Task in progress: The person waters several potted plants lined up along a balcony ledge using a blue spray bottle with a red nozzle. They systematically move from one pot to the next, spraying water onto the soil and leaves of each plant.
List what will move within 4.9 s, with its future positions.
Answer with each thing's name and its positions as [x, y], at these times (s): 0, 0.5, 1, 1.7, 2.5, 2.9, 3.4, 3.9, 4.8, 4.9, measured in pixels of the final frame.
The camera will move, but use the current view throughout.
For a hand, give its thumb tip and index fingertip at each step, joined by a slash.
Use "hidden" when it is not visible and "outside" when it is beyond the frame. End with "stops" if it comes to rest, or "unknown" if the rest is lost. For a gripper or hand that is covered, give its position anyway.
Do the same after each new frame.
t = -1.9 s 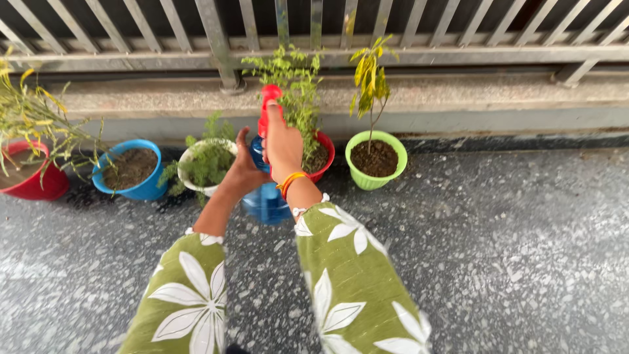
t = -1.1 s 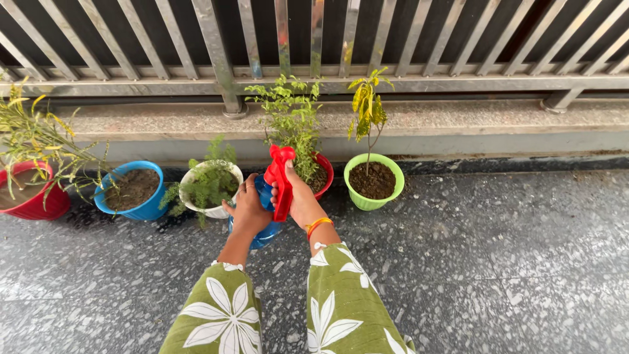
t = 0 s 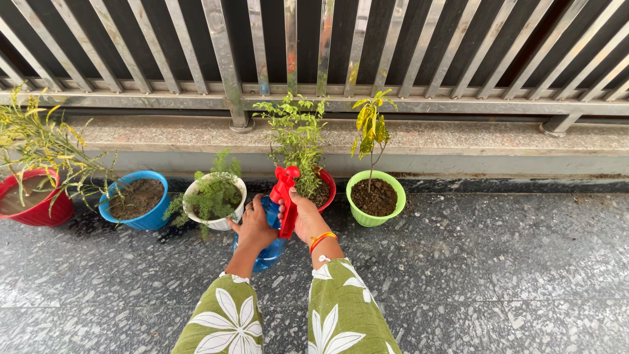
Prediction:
blue spray bottle with red nozzle: [269, 216] [258, 200] [259, 202] [259, 208] [262, 209] [263, 208] [263, 208] [266, 209] stops
left hand: [283, 232]/[259, 193] [273, 216]/[245, 177] [277, 220]/[247, 183] [275, 222]/[245, 187] [279, 221]/[253, 187] [280, 222]/[255, 187] [281, 221]/[254, 186] [279, 224]/[257, 188] stops
right hand: [293, 185]/[280, 199] [287, 179]/[275, 187] [294, 177]/[280, 185] [288, 184]/[277, 195] [296, 185]/[284, 198] [299, 185]/[286, 200] [296, 186]/[285, 194] [300, 185]/[287, 196] [303, 186]/[290, 196] [297, 186]/[285, 200]

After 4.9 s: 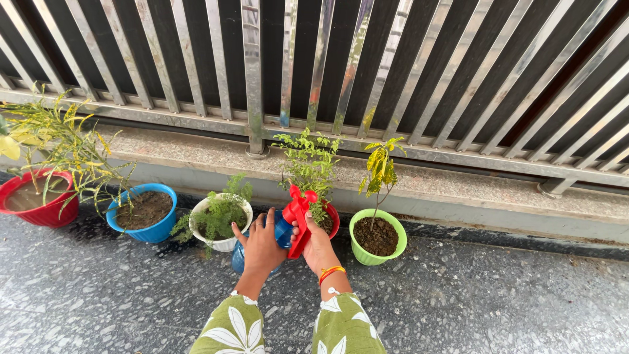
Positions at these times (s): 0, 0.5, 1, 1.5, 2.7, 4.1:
blue spray bottle with red nozzle: [278, 232] [278, 232] [278, 234] [280, 233] [279, 237] [234, 243]
left hand: [289, 247]/[270, 209] [291, 252]/[271, 211] [291, 252]/[270, 211] [291, 251]/[270, 211] [290, 255]/[271, 212] [252, 212]/[259, 223]
right hand: [309, 211]/[295, 222] [311, 211]/[296, 222] [309, 211]/[295, 223] [309, 212]/[295, 224] [318, 210]/[297, 225] [285, 274]/[300, 280]

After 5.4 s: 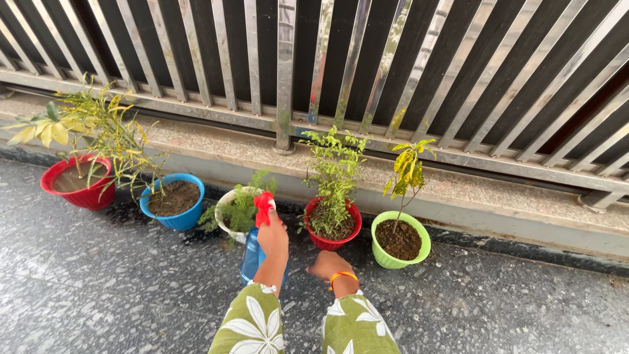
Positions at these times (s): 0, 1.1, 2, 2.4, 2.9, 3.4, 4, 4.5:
blue spray bottle with red nozzle: [258, 244] [325, 238] [335, 238] [336, 236] [336, 237] [335, 239] [337, 237] [332, 240]
left hand: [271, 210]/[281, 222] [270, 209]/[284, 220] [282, 207]/[294, 218] [286, 204]/[296, 213] [281, 205]/[294, 217] [285, 206]/[299, 214] [288, 203]/[300, 210] [278, 207]/[293, 217]
right hand: [308, 270]/[323, 277] [396, 253]/[380, 278] [394, 246]/[377, 253] [394, 246]/[377, 253] [394, 247]/[379, 255] [391, 251]/[378, 257] [395, 249]/[380, 256] [389, 246]/[377, 255]

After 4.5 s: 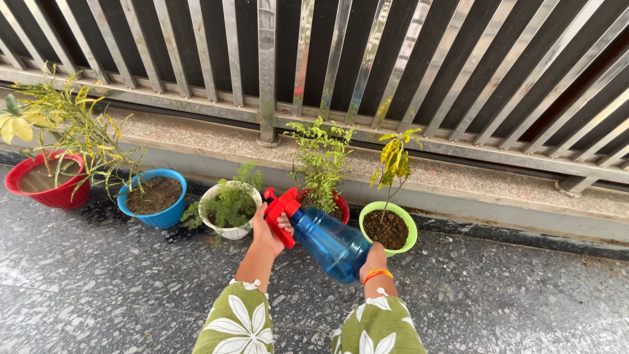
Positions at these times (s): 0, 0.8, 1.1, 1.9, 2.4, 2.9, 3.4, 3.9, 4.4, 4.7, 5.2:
blue spray bottle with red nozzle: [319, 234] [308, 234] [273, 225] [281, 211] [287, 225] [289, 220] [288, 222] [290, 227] stops
left hand: [263, 202]/[279, 212] [318, 186]/[304, 194] [287, 144]/[281, 147] [296, 234]/[262, 186] [297, 244]/[278, 199] [296, 238]/[278, 199] [296, 243]/[280, 201] [298, 247]/[283, 202] [300, 250]/[285, 203] stops
right hand: [376, 237]/[364, 247] [317, 190]/[304, 196] [296, 163]/[277, 187] [318, 163]/[299, 195] [322, 197]/[305, 209] [320, 199]/[304, 210] [321, 199]/[305, 212] [328, 200]/[312, 213] stops

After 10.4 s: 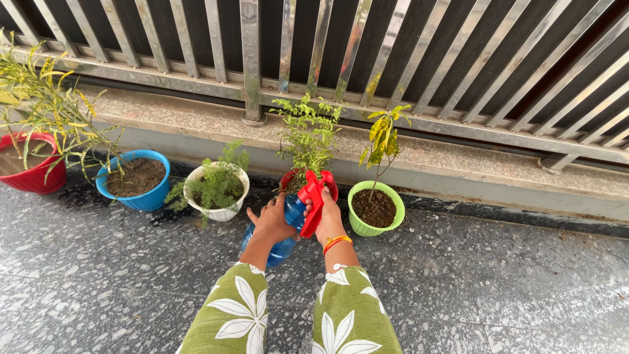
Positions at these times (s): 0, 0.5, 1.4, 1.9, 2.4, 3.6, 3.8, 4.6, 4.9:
left hand: [298, 242]/[281, 192] [298, 241]/[282, 192] [305, 244]/[294, 192] [303, 243]/[282, 192] [305, 243]/[293, 191] [304, 243]/[283, 191] [304, 242]/[286, 191] stops
right hand: [327, 186]/[312, 192] [325, 187]/[311, 195] [340, 185]/[321, 198] [328, 181]/[311, 195] [338, 185]/[321, 198] [325, 179]/[310, 198] [329, 181]/[314, 195] [336, 186]/[319, 195] [336, 186]/[318, 199]

